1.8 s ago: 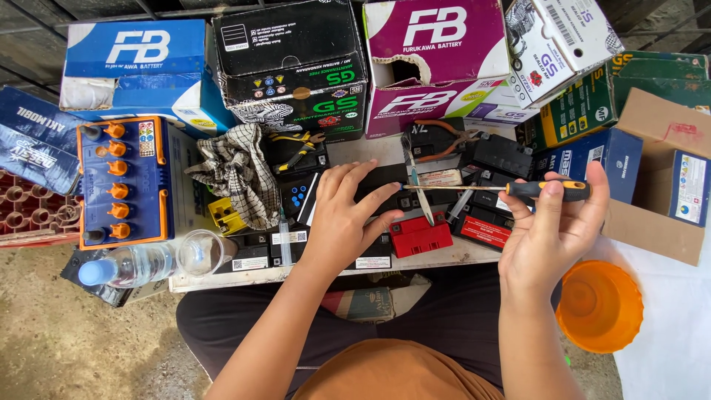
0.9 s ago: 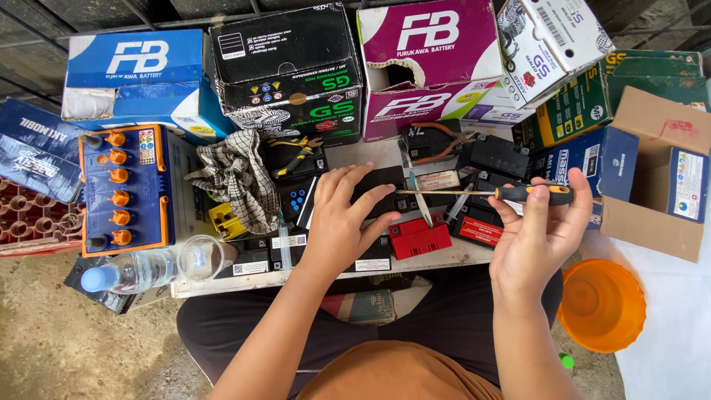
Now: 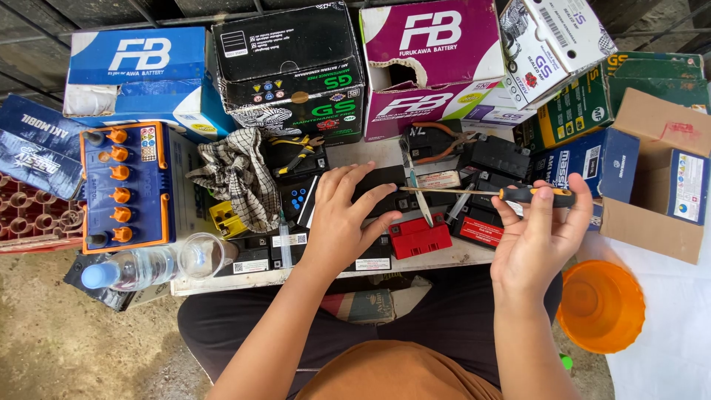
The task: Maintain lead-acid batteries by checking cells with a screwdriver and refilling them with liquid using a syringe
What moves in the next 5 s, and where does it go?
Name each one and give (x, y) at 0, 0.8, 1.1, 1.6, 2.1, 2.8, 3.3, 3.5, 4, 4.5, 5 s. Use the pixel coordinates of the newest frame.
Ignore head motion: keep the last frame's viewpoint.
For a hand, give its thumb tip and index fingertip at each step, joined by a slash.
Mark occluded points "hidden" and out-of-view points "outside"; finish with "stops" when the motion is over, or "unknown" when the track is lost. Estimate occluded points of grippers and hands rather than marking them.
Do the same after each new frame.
black and orange screwdriver: (494, 193) (480, 197) (487, 197) stops
right hand: (545, 193)/(574, 176) (532, 195)/(551, 180) (539, 197)/(565, 181) (538, 200)/(576, 183) (540, 197)/(561, 187) (538, 198)/(558, 190) (543, 199)/(564, 191) (543, 203)/(570, 190) (537, 204)/(566, 190) stops

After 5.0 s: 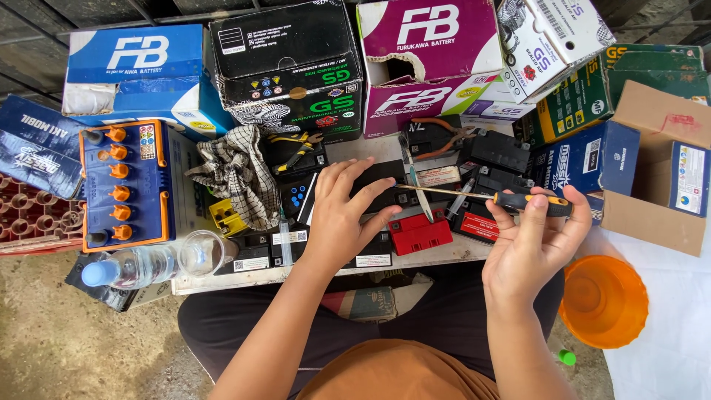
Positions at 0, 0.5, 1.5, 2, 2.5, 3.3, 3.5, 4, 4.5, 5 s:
black and orange screwdriver: (489, 197) (489, 197) (486, 197) (484, 197) (484, 198) (481, 200) (480, 202) (480, 200) (476, 201) (474, 201)
small blue cell cap: hidden (392, 184) hidden hidden hidden (388, 192) (387, 192) (318, 185) hidden hidden
left hand: (400, 207)/(391, 179) (400, 206)/(387, 179) (401, 207)/(394, 177) (400, 207)/(394, 175) (399, 207)/(394, 176) (393, 194)/(393, 182) (390, 194)/(390, 184) (316, 191)/(317, 178) (286, 205)/(288, 197) (287, 210)/(287, 201)
right hand: (537, 202)/(569, 189) (538, 202)/(570, 189) (534, 203)/(564, 190) (533, 204)/(560, 191) (533, 203)/(561, 191) (537, 199)/(560, 189) (534, 203)/(558, 193) (536, 203)/(558, 193) (530, 203)/(554, 193) (527, 202)/(551, 191)

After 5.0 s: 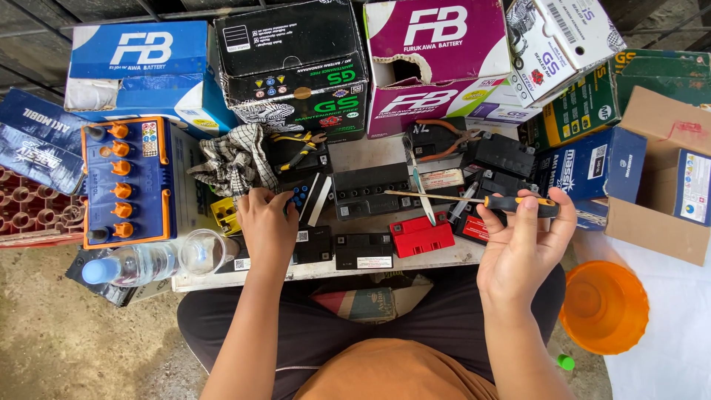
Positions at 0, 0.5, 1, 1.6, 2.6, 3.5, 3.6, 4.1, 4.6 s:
black and orange screwdriver: (479, 200) (489, 187) (463, 187) (445, 193) (436, 194) hidden hidden hidden hidden
clear plastic syringe: (288, 238) (288, 238) (283, 240) (271, 249) (311, 280) (305, 169) (300, 165) (299, 164) (292, 167)
left hand: (291, 206)/(290, 197) (289, 219)/(282, 199) (287, 247)/(269, 223) (279, 258)/(262, 233) (332, 278)/(328, 246) (337, 176)/(337, 155) (335, 173)/(338, 150) (338, 177)/(340, 157) (336, 176)/(340, 151)
right hand: (533, 202)/(558, 191) (533, 206)/(550, 209) (462, 202)/(479, 208) (442, 209)/(447, 204) (347, 304)/(349, 293) (352, 144)/(344, 112) (349, 138)/(340, 108) (345, 142)/(336, 116) (335, 145)/(319, 118)

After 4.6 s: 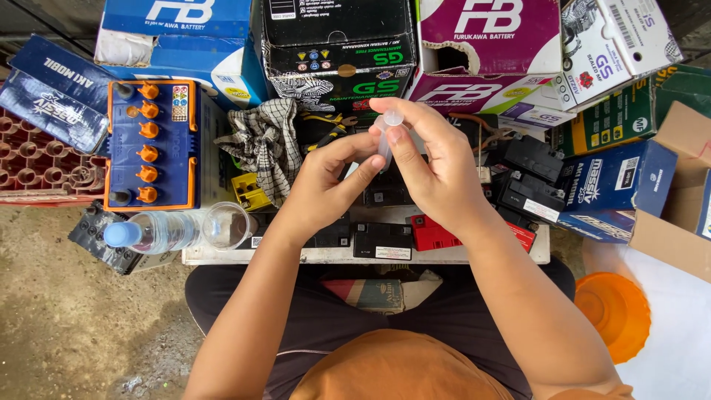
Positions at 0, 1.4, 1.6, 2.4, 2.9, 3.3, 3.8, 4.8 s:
clear plastic syringe: (387, 140) (403, 148) (404, 148) (405, 146) (407, 144) stops
left hand: (378, 165)/(385, 141) (383, 165)/(399, 146) (388, 168)/(404, 147) (393, 166)/(405, 144) stops
right hand: (391, 133)/(376, 104) (408, 144)/(396, 126) (409, 143)/(399, 126) (409, 138)/(403, 120) (410, 135)/(406, 121) (409, 135)/(408, 121) (407, 132)/(404, 119) (407, 127)/(410, 119)

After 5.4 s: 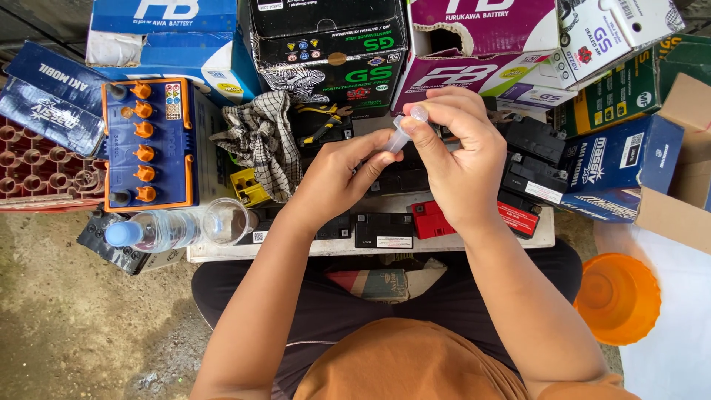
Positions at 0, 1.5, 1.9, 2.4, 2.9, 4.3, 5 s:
right hand: (404, 116)/(408, 109) (409, 114)/(415, 108) (411, 111)/(415, 106) (414, 109)/(419, 107) (413, 109)/(419, 105) (418, 106)/(422, 101) (416, 110)/(426, 96)

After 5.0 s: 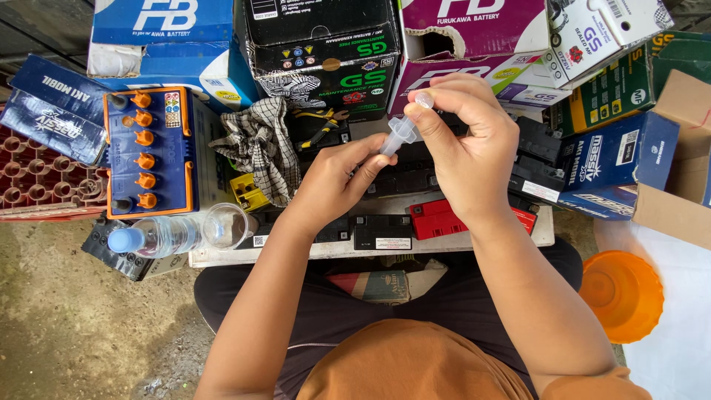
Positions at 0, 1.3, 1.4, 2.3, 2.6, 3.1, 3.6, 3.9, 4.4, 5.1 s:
right hand: (405, 110)/(415, 95) (406, 107)/(417, 96) (407, 107)/(417, 95) (407, 105)/(416, 94) (409, 104)/(417, 94) (408, 103)/(420, 93) (412, 103)/(420, 93) (412, 103)/(422, 94) (414, 101)/(425, 91) (415, 97)/(426, 88)

